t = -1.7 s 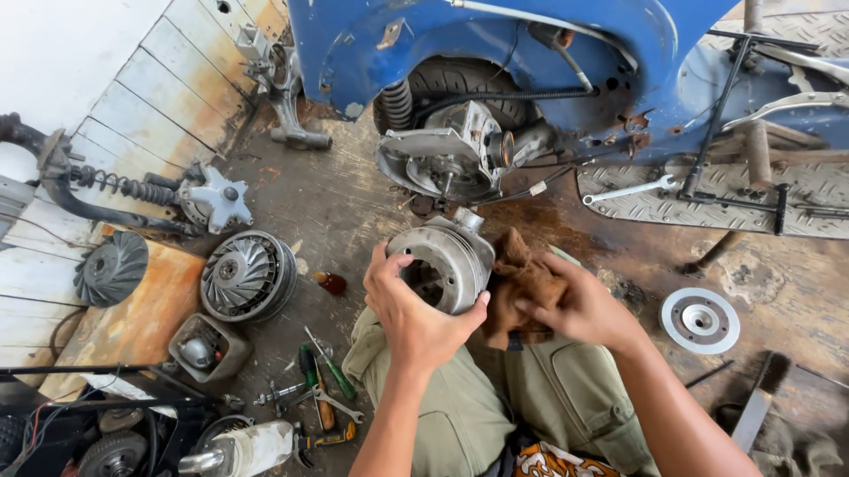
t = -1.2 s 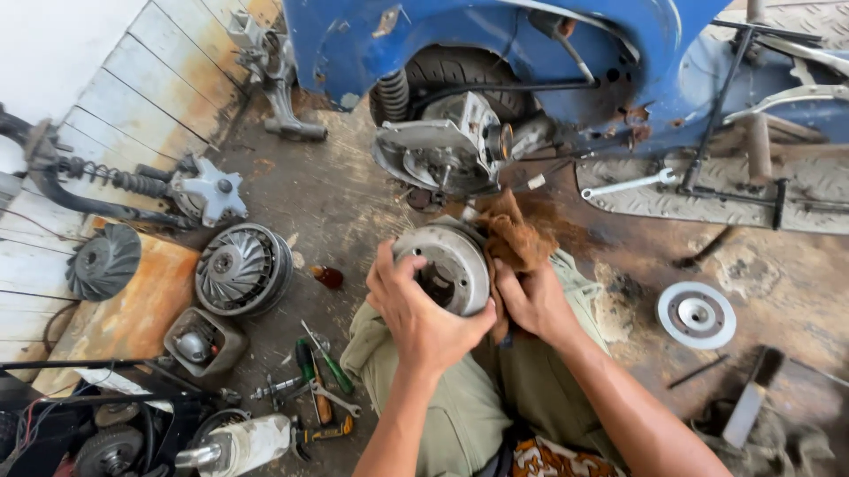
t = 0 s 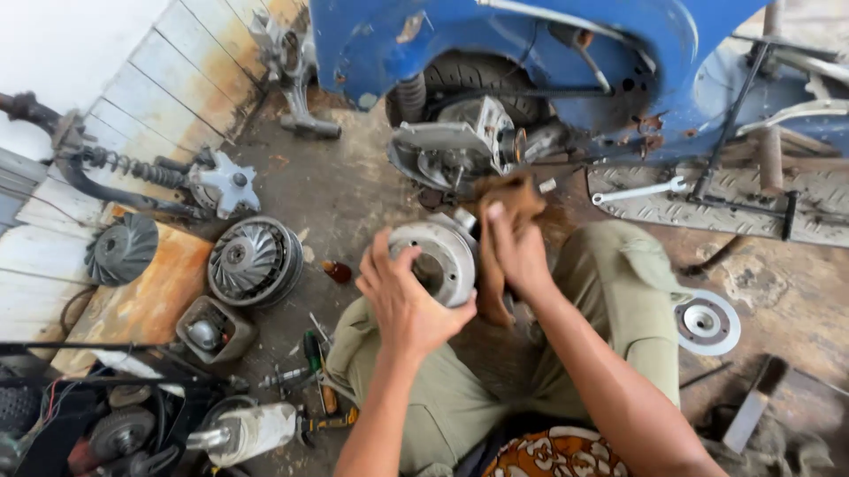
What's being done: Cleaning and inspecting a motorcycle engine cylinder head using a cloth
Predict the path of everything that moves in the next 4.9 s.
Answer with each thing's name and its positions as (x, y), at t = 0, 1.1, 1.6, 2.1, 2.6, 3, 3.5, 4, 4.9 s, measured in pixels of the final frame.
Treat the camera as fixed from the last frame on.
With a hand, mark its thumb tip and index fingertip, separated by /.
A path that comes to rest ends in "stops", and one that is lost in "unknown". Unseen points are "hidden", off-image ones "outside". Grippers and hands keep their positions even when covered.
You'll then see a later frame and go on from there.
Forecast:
finned metal engine cylinder: (436, 260) (422, 254) (414, 251) (415, 248) (418, 248) (440, 251) (453, 267) (438, 266) (465, 288)
brown cloth: (505, 223) (504, 249) (512, 242) (501, 235) (499, 226) (510, 222) (529, 232) (532, 198) (478, 230)
left hand: (469, 291)/(419, 250) (420, 253)/(370, 234) (440, 273)/(366, 236) (452, 278)/(383, 240) (455, 277)/(391, 239) (475, 278)/(432, 235) (465, 280)/(406, 231) (453, 294)/(397, 220) (478, 305)/(441, 243)
right hand: (492, 205)/(493, 251) (526, 222)/(511, 218) (541, 226)/(526, 223) (508, 244)/(494, 236) (497, 236)/(483, 235) (474, 262)/(479, 246) (500, 277)/(499, 241) (546, 237)/(519, 198) (501, 270)/(477, 222)

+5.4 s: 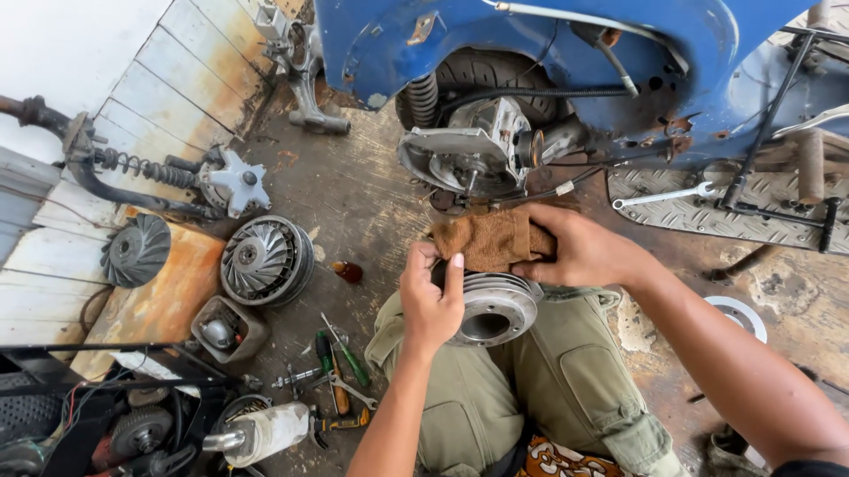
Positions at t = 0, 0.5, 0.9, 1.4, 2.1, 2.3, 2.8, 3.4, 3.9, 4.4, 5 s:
brown cloth: (491, 238) (492, 243) (500, 246) (508, 248) (511, 248) (521, 245) (521, 238) (506, 243) (507, 238) (516, 236) (500, 236)
left hand: (462, 253)/(450, 255) (461, 261)/(448, 264) (452, 267)/(439, 276) (457, 257)/(441, 268) (454, 265)/(441, 282) (465, 260)/(452, 274) (456, 247)/(454, 257) (459, 255)/(455, 233) (468, 257)/(458, 247) (485, 264)/(449, 261) (461, 233)/(458, 262)
right hand: (523, 282)/(509, 233) (531, 275)/(519, 246) (534, 280)/(545, 223) (543, 288)/(547, 252) (546, 276)/(548, 269) (560, 272)/(551, 248) (547, 247)/(541, 238) (540, 278)/(526, 229) (533, 292)/(536, 245) (552, 270)/(549, 210) (537, 239)/(536, 225)

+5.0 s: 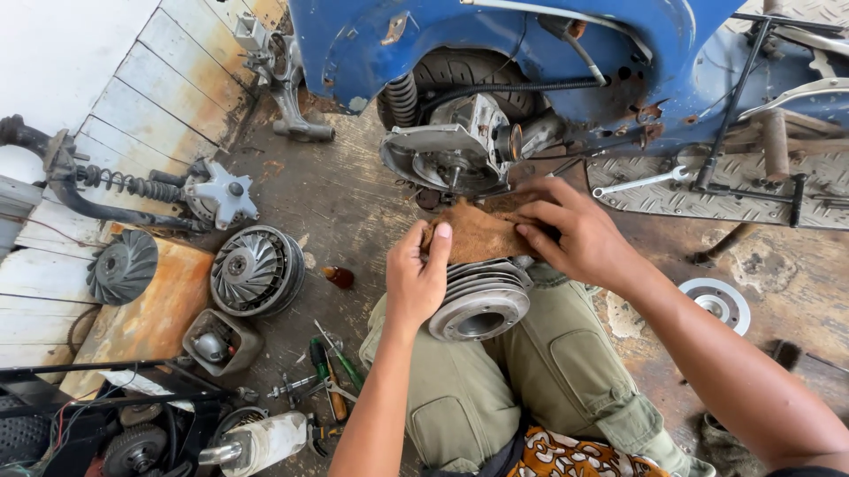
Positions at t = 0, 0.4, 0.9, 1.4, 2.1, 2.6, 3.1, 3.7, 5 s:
brown cloth: (483, 231) (479, 215) (486, 241) (488, 239) (488, 239) (487, 243) (491, 245) (495, 242) (504, 246)
left hand: (444, 228)/(442, 258) (437, 200)/(440, 235) (468, 254)/(479, 236) (470, 269)/(476, 228) (460, 263)/(469, 239) (455, 267)/(463, 251) (455, 269)/(457, 253) (454, 269)/(454, 253) (465, 266)/(448, 253)
right hand: (519, 232)/(517, 218) (516, 261)/(519, 223) (516, 256)/(521, 246) (525, 260)/(525, 246) (525, 270)/(531, 252) (516, 265)/(530, 258) (520, 265)/(517, 240) (528, 272)/(525, 233) (521, 261)/(523, 232)

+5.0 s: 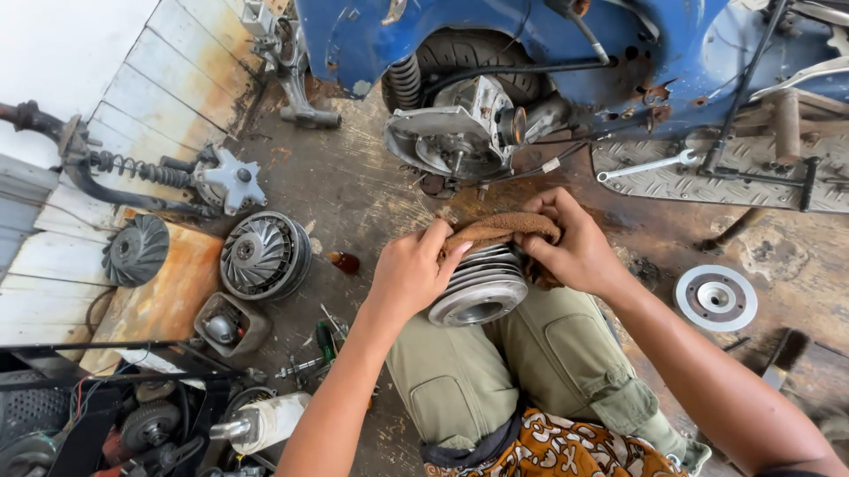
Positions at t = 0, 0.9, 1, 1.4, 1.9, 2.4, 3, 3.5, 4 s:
brown cloth: (504, 229) (513, 232) (518, 237) (524, 233) (538, 229) (549, 241) (537, 241) (524, 242) (509, 239)
left hand: (465, 249)/(449, 237) (484, 242)/(480, 223) (486, 238)/(486, 227) (499, 248)/(496, 219) (497, 242)/(507, 224) (507, 243)/(504, 239) (491, 252)/(494, 250) (470, 252)/(475, 249) (457, 252)/(451, 251)
right hand: (521, 244)/(523, 215) (545, 257)/(553, 229) (533, 259)/(552, 237) (557, 260)/(561, 231) (541, 255)/(544, 235) (536, 264)/(537, 245) (543, 267)/(538, 238) (544, 268)/(535, 241) (527, 262)/(526, 222)

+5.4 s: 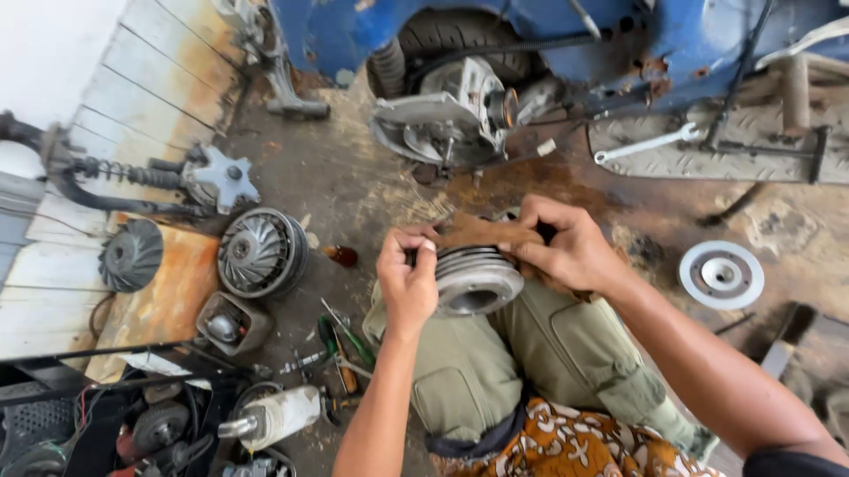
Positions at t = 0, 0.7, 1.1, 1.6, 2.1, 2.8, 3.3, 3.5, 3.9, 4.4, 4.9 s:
brown cloth: (488, 235) (476, 247) (475, 238) (500, 231) (506, 250) (531, 253) (530, 242) (534, 240) (525, 241) (520, 240) (513, 242)
left hand: (429, 245)/(425, 250) (418, 255)/(412, 260) (416, 248)/(413, 250) (442, 247)/(437, 247) (453, 250)/(453, 244) (460, 245)/(467, 234) (497, 229)/(498, 227) (504, 224)/(507, 221) (486, 231)/(486, 226) (488, 250)/(495, 221) (470, 242)/(469, 245)
right hand: (516, 246)/(522, 243) (482, 256)/(496, 258) (484, 238)/(501, 247) (515, 226)/(512, 208) (492, 265)/(490, 236) (515, 252)/(510, 247) (517, 259)/(519, 226) (517, 255)/(524, 215) (509, 260)/(513, 217) (510, 250)/(505, 236) (511, 250)/(500, 227)

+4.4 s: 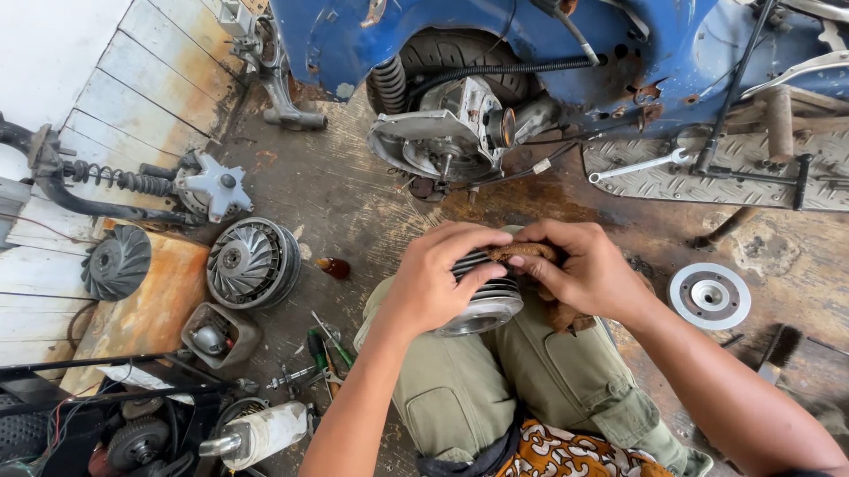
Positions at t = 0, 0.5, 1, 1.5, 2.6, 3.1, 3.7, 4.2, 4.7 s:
left hand: (500, 266)/(509, 236) (482, 256)/(480, 259) (480, 257)/(478, 259) (501, 273)/(499, 237) (488, 264)/(486, 262) (478, 265)/(482, 258) (483, 268)/(488, 261) (490, 271)/(494, 262) (480, 267)/(470, 267)

